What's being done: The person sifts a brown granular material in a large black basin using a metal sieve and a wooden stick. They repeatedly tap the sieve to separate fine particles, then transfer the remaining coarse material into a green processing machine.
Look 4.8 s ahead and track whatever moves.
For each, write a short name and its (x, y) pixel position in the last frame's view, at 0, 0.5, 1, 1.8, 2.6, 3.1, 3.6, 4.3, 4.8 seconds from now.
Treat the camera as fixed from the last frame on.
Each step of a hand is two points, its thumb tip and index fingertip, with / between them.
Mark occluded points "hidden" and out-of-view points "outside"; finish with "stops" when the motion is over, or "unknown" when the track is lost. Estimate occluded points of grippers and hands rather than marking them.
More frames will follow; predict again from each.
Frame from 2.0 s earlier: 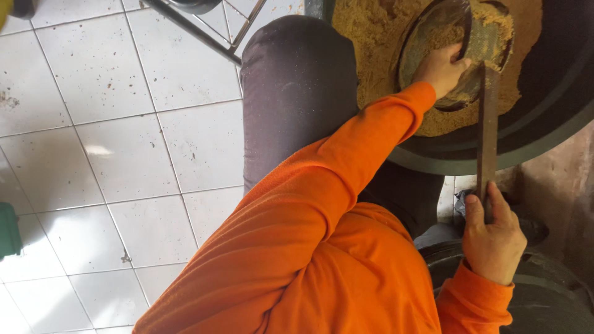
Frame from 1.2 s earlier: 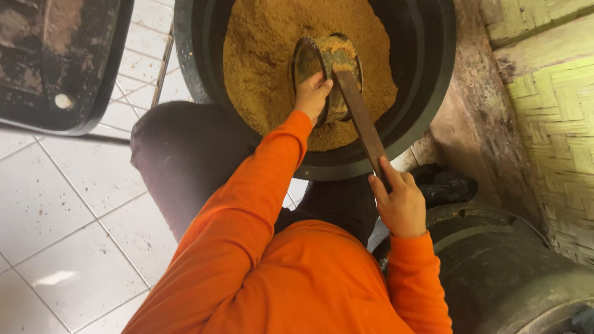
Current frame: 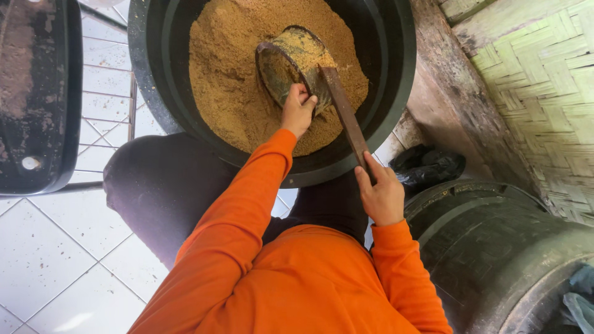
round metal sieve: (295, 70) (288, 76) (292, 76) (289, 81) (293, 87) (283, 72) (286, 80) (285, 78) (288, 85)
flat wooden stick: (348, 121) (338, 126) (348, 123) (341, 121) (342, 130) (328, 111) (334, 127) (341, 94) (333, 114)
left hand: (315, 97)/(307, 88) (302, 95)/(297, 83) (304, 89)/(304, 80) (297, 99)/(296, 83) (284, 82)/(286, 76) (294, 93)/(294, 91) (298, 101)/(296, 90) (301, 101)/(289, 78) (269, 72)/(276, 69)
right hand: (357, 170)/(366, 153) (355, 177)/(363, 159) (374, 170)/(379, 149) (361, 159)/(366, 139) (364, 165)/(367, 142) (356, 169)/(362, 146) (354, 175)/(359, 152) (369, 146)/(372, 125) (358, 156)/(362, 135)

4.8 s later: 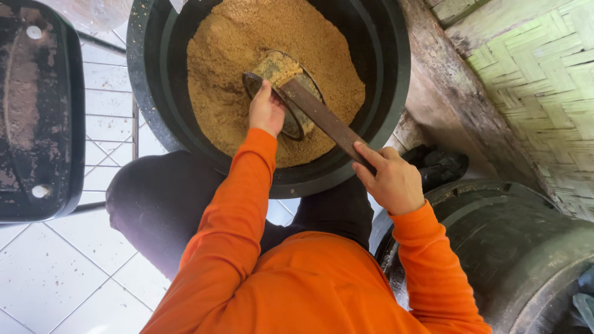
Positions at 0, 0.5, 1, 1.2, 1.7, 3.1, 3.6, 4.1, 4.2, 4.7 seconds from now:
round metal sieve: (284, 92) (285, 89) (285, 91) (287, 88) (290, 86) (287, 82) (280, 75) (273, 81) (273, 85) (276, 86)
flat wooden stick: (328, 122) (335, 112) (340, 111) (331, 119) (336, 127) (330, 130) (338, 139) (328, 130) (330, 135) (322, 131)
left hand: (265, 80)/(272, 77) (267, 78)/(271, 78) (270, 77)/(274, 86) (268, 76)/(275, 79) (297, 88)/(301, 98) (277, 87)/(285, 86) (256, 73)/(268, 75) (248, 63)/(262, 71) (248, 63)/(261, 71) (255, 64)/(261, 67)
right hand: (355, 164)/(358, 142) (357, 163)/(362, 141) (362, 161)/(365, 140) (359, 162)/(362, 140) (354, 185)/(361, 165) (338, 178)/(347, 154) (356, 195)/(360, 170) (371, 181)/(368, 158) (370, 178)/(365, 155) (354, 178)/(353, 153)

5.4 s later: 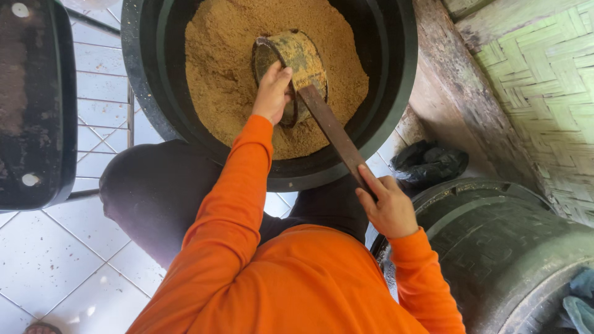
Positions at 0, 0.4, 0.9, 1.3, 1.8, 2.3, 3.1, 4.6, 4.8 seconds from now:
round metal sieve: (291, 74) (292, 77) (292, 76) (293, 80) (305, 90) (304, 91) (298, 90) (301, 88) (301, 84)
flat wooden stick: (335, 135) (347, 141) (341, 124) (345, 128) (348, 101) (355, 100) (342, 109) (366, 127) (351, 96)
left hand: (288, 72)/(280, 66) (299, 83)/(292, 70) (289, 67)/(279, 61) (297, 81)/(294, 68) (316, 106)/(313, 93) (316, 105)/(311, 92) (314, 97)/(308, 83) (301, 75)/(296, 76) (302, 76)/(298, 74)
right hand: (358, 191)/(362, 166) (369, 190)/(373, 166) (368, 180)/(369, 156) (371, 177)/(372, 152) (373, 144)/(375, 123) (378, 145)/(380, 124) (367, 151)/(370, 130) (389, 163)/(393, 138) (382, 139)/(385, 115)

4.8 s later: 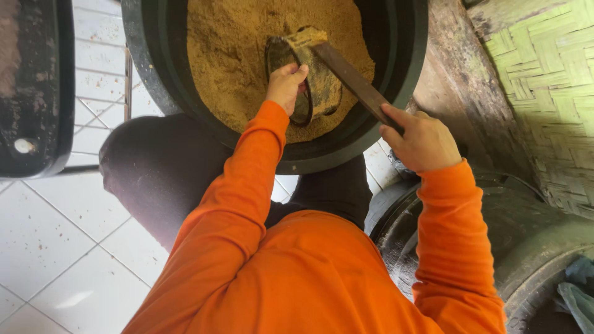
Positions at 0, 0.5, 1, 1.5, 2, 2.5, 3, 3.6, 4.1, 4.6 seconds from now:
round metal sieve: (303, 76) (301, 78) (296, 76) (297, 74) (299, 77) (308, 83) (298, 65) (298, 64) (300, 68) (300, 79)
flat wooden stick: (355, 85) (359, 147) (351, 145) (364, 128) (360, 120) (364, 103) (360, 125) (354, 124) (362, 102) (361, 122)
left hand: (304, 67)/(300, 66) (296, 63)/(296, 63) (286, 54)/(287, 56) (284, 53)/(286, 56) (288, 57)/(288, 61) (311, 81)/(304, 78) (310, 93)/(300, 79) (307, 67)/(292, 70) (308, 83)/(306, 71) (307, 91)/(292, 77)
right hand: (385, 131)/(389, 107) (382, 195)/(387, 174) (366, 195)/(373, 175) (385, 173)/(391, 151) (379, 164)/(384, 142) (383, 153)/(388, 130) (379, 173)/(384, 152) (364, 173)/(371, 151) (384, 158)/(390, 136) (387, 165)/(390, 141)

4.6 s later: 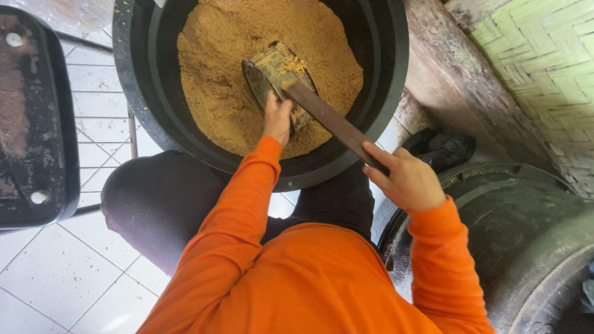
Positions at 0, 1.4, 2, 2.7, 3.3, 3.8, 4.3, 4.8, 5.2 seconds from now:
round metal sieve: (280, 85) (292, 92) (288, 75) (286, 83) (281, 90) (274, 75) (269, 41) (268, 49) (268, 51)
flat wooden stick: (335, 125) (337, 124) (349, 128) (319, 98) (351, 68) (351, 74) (377, 63) (360, 61) (343, 70)
left hand: (288, 97)/(273, 84) (297, 100)/(286, 87) (300, 109)/(300, 92) (296, 103)/(281, 79) (274, 93)/(274, 77) (300, 97)/(251, 67) (236, 67)/(231, 66) (243, 72)/(210, 66) (240, 70)/(230, 64)
right hand: (367, 167)/(367, 141) (363, 171)/(363, 145) (379, 179)/(381, 154) (345, 143)/(347, 117) (363, 126)/(383, 93) (353, 131)/(378, 111) (370, 128)/(395, 102) (366, 130)/(384, 100) (365, 125)/(375, 87)

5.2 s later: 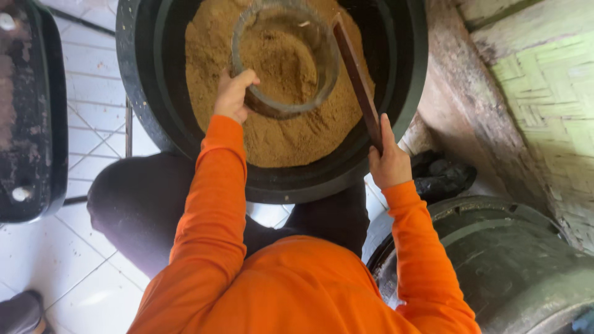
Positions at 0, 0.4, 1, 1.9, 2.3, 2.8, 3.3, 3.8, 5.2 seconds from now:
round metal sieve: (284, 58) (286, 64) (288, 54) (264, 40) (263, 30) (270, 30) (268, 43) (269, 34) (277, 47)
flat wooden stick: (359, 88) (344, 59) (345, 65) (399, 104) (347, 89) (321, 111) (334, 107) (324, 94) (332, 86)
left hand: (253, 73)/(243, 65) (260, 78)/(238, 64) (259, 78)/(226, 66) (251, 62)/(244, 74) (242, 72)/(285, 71) (242, 73)/(298, 79) (240, 86)/(294, 91) (250, 82)/(301, 89) (253, 84)/(297, 92)
right hand: (374, 147)/(390, 111) (341, 117)/(366, 80) (350, 132)/(368, 96) (359, 177)/(402, 146) (333, 152)/(347, 119) (320, 173)/(339, 136) (346, 149)/(352, 124) (335, 146)/(343, 121) (332, 131)/(348, 108)

